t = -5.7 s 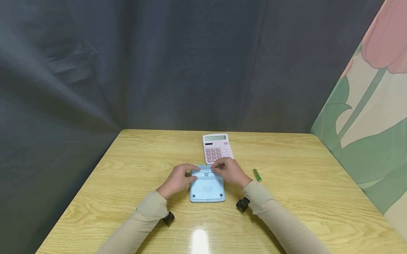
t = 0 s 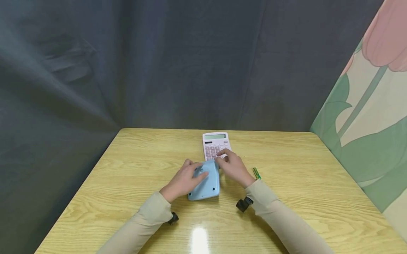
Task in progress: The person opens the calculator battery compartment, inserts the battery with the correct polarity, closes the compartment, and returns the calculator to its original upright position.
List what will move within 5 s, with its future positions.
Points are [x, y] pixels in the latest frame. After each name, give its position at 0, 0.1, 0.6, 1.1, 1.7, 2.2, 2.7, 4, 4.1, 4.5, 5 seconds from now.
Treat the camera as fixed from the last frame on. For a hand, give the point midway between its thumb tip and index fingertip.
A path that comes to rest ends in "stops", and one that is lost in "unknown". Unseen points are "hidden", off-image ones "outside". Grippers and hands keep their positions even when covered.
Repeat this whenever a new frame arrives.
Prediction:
blue calculator: [205, 180] [204, 179] [199, 177] [196, 175] [193, 174] [190, 173] [188, 175] [188, 171] [188, 171] [188, 171] [187, 166]
left hand: [210, 168] [209, 167] [209, 162] [204, 162] [195, 162] [188, 163] [184, 170] [183, 166] [183, 167] [185, 180] [183, 175]
right hand: [221, 156] [220, 156] [214, 156] [209, 160] [201, 178] [202, 189] [203, 190] [205, 185] stops

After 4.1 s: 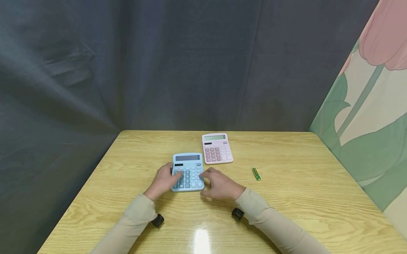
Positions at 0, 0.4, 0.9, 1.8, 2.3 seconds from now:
blue calculator: [188, 172] [187, 172] [186, 167] [181, 152] [180, 152]
left hand: [183, 168] [185, 181] [183, 176] [178, 159] [176, 159]
right hand: [205, 185] [206, 185] [206, 185] [209, 185] [213, 176]

